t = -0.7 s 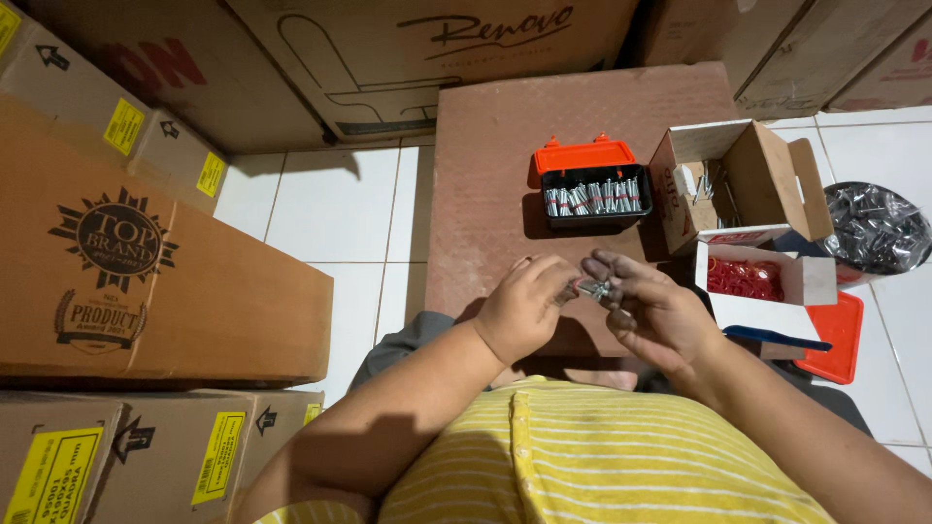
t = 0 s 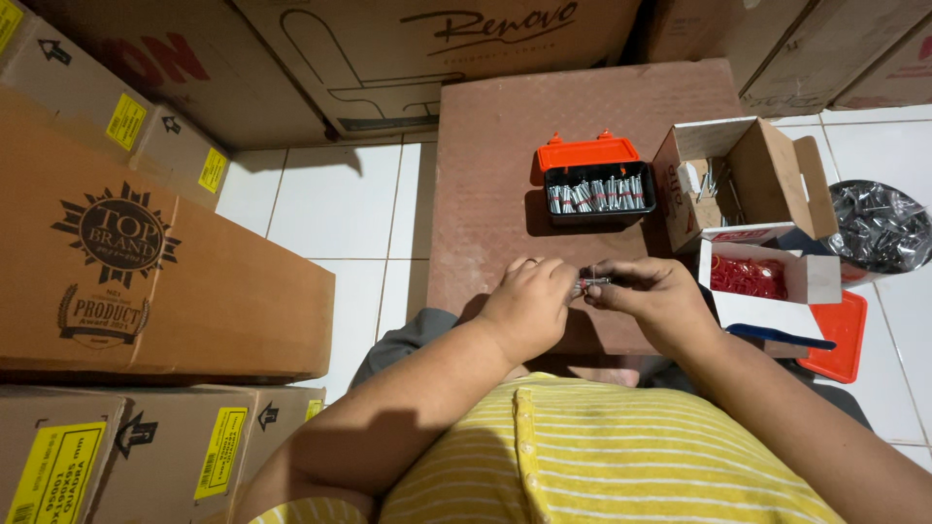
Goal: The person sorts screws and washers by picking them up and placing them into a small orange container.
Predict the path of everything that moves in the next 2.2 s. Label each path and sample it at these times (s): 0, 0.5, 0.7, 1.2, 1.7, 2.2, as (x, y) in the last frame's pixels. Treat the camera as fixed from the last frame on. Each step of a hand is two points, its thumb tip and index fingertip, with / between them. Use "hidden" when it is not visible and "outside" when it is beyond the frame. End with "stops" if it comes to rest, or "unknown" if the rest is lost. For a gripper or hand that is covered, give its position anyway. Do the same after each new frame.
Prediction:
small bundle of silver screws with red band: (590, 285) (592, 287) (595, 288) (585, 307) (604, 195) hidden
left hand: (560, 301)/(566, 294) (564, 301)/(566, 298) (564, 301)/(567, 296) (560, 302)/(563, 305) (531, 289)/(530, 265) (503, 301)/(505, 287)
right hand: (588, 294)/(594, 269) (588, 295)/(587, 271) (580, 302)/(587, 273) (586, 313)/(579, 299) (600, 202)/(606, 191) (587, 200)/(588, 198)

